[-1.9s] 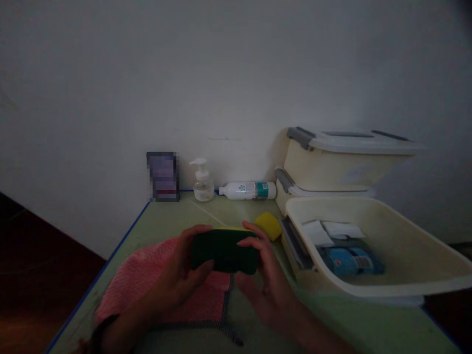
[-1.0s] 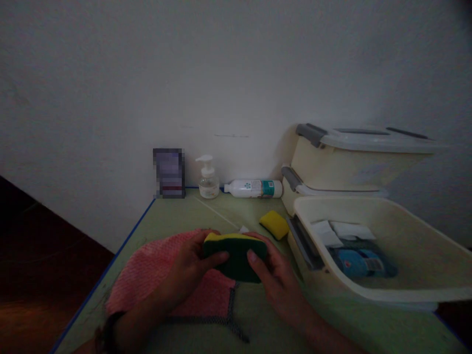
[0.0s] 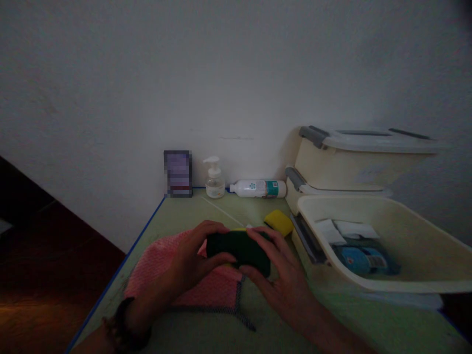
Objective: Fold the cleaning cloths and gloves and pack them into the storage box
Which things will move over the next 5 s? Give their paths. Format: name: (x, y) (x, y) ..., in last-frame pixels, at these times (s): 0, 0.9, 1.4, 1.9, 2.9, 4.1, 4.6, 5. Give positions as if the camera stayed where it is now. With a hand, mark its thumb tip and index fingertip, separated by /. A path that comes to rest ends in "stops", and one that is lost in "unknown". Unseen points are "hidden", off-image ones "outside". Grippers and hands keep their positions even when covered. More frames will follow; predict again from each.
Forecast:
large yellow and green sponge: (238, 250) (238, 255) (236, 263) (374, 199) (333, 228) (325, 224) (324, 226) (338, 231)
left hand: (231, 258)/(226, 236) (221, 260)/(230, 243) (227, 286)/(228, 225) (349, 227)/(345, 189) (315, 202)/(317, 208) (316, 203)/(314, 198) (315, 203)/(311, 205) (307, 195)/(303, 194)
right hand: (245, 266)/(247, 232) (240, 276)/(241, 238) (240, 294)/(242, 235) (362, 223)/(342, 184) (349, 249)/(322, 219) (331, 241)/(330, 235) (330, 237)/(342, 237) (327, 225)/(336, 228)

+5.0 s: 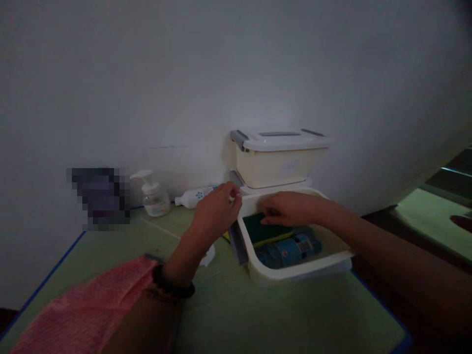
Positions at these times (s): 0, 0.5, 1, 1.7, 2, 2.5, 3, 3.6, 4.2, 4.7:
large yellow and green sponge: (265, 230) (258, 232) (245, 234) stops
small yellow and green sponge: (226, 236) (226, 236) (201, 238) (129, 243) (129, 219) (136, 221) (134, 214) (147, 224) (149, 225) (152, 230)
left hand: (240, 199)/(240, 198) (191, 234)/(195, 232) unknown
right hand: (263, 225)/(272, 225) (229, 228)/(239, 235) (241, 221)/(238, 214) (141, 258)/(136, 235) (153, 224)/(154, 202) (153, 228)/(159, 213) (160, 239)/(155, 199) (162, 245)/(173, 245) (165, 245)/(169, 261) (169, 252)/(164, 267)

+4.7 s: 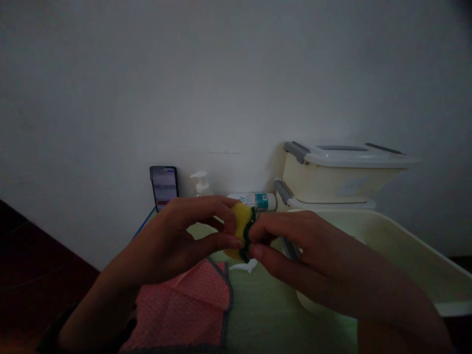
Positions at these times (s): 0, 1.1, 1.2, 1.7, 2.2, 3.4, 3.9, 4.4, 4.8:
small yellow and green sponge: (241, 230) (236, 224) (235, 225) (239, 226) (246, 220) (244, 218) (246, 222) (254, 215) (280, 225)
left hand: (235, 243)/(235, 237) (228, 250)/(231, 219) (228, 256)/(235, 216) (237, 232)/(236, 210) (231, 248)/(243, 198) (231, 236)/(235, 204) (234, 232)/(238, 214) (237, 231)/(241, 204) (267, 232)/(262, 219)
right hand: (255, 253)/(251, 266) (262, 232)/(256, 231) (262, 230)/(257, 228) (252, 244)/(250, 216) (258, 216)/(253, 211) (249, 242)/(242, 205) (247, 249)/(242, 215) (253, 230)/(256, 209) (285, 244)/(278, 214)

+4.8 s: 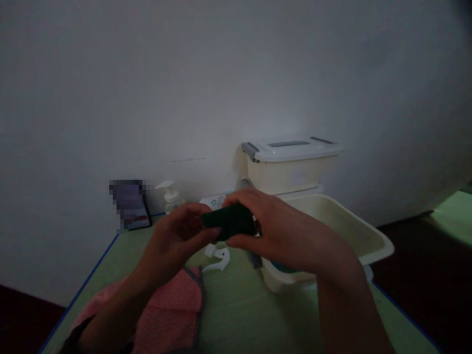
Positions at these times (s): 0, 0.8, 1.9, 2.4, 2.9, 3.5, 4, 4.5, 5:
large yellow and green sponge: (270, 233) (270, 233) (292, 231) (292, 231) (294, 228) (291, 230) (291, 231) (288, 233) (286, 236)
small yellow and green sponge: (229, 222) (297, 213) (313, 222) (310, 223) (310, 224) (311, 228) (312, 228) (306, 225) (307, 229)
left hand: (218, 230)/(213, 219) (293, 217)/(288, 206) (287, 231)/(292, 224) (287, 239)/(293, 217) (292, 237)/(295, 228) (289, 237)/(292, 235) (286, 235)/(292, 239) (277, 238)/(292, 239) (269, 237)/(268, 236)
right hand: (231, 239)/(224, 213) (295, 219)/(291, 206) (322, 235)/(305, 215) (321, 235)/(301, 213) (317, 234)/(305, 216) (317, 232)/(302, 228) (317, 235)/(304, 227) (305, 234)/(291, 220) (301, 237)/(293, 229)

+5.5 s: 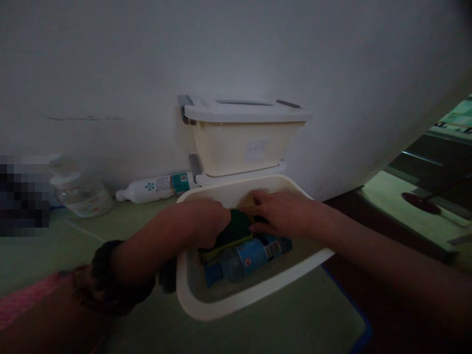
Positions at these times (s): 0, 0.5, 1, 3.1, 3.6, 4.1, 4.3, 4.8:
large yellow and green sponge: (233, 230) (235, 229) (82, 245) stops
small yellow and green sponge: (260, 221) (261, 219) (147, 231) stops
cream storage box with grey latches: (245, 247) (245, 247) (245, 247) (60, 261) outside (60, 265) (77, 262) (85, 262)
left hand: (211, 236)/(213, 241) (230, 232)/(228, 226) (163, 256)/(188, 233) unknown
right hand: (251, 227)/(249, 218) (253, 226)/(247, 218) (264, 217)/(256, 210) (150, 198)/(171, 175) (66, 220)/(84, 209) (141, 203)/(144, 200) (157, 196)/(161, 203) (173, 197)/(179, 211)

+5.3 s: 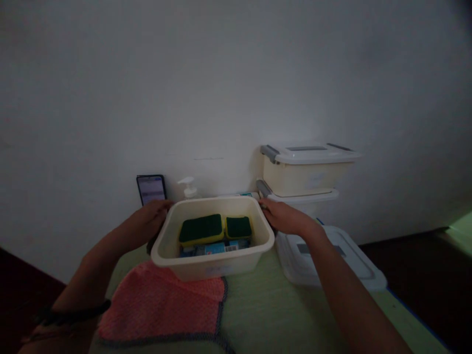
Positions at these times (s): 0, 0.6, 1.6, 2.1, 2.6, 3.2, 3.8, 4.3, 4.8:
cream storage box with grey latches: (212, 238) (215, 256) stops
white box lid with grey handle: (328, 256) (328, 256) (331, 263) (216, 225) (200, 190) (194, 192) (177, 192) (192, 204) (194, 202)
right hand: (259, 210)/(253, 207) (298, 238)/(300, 234) (313, 228)/(322, 249) (217, 193)/(226, 208) (248, 178)/(255, 155) (245, 175)/(250, 149) (235, 186)/(243, 146) (244, 181)/(247, 170) (246, 186)/(246, 181)

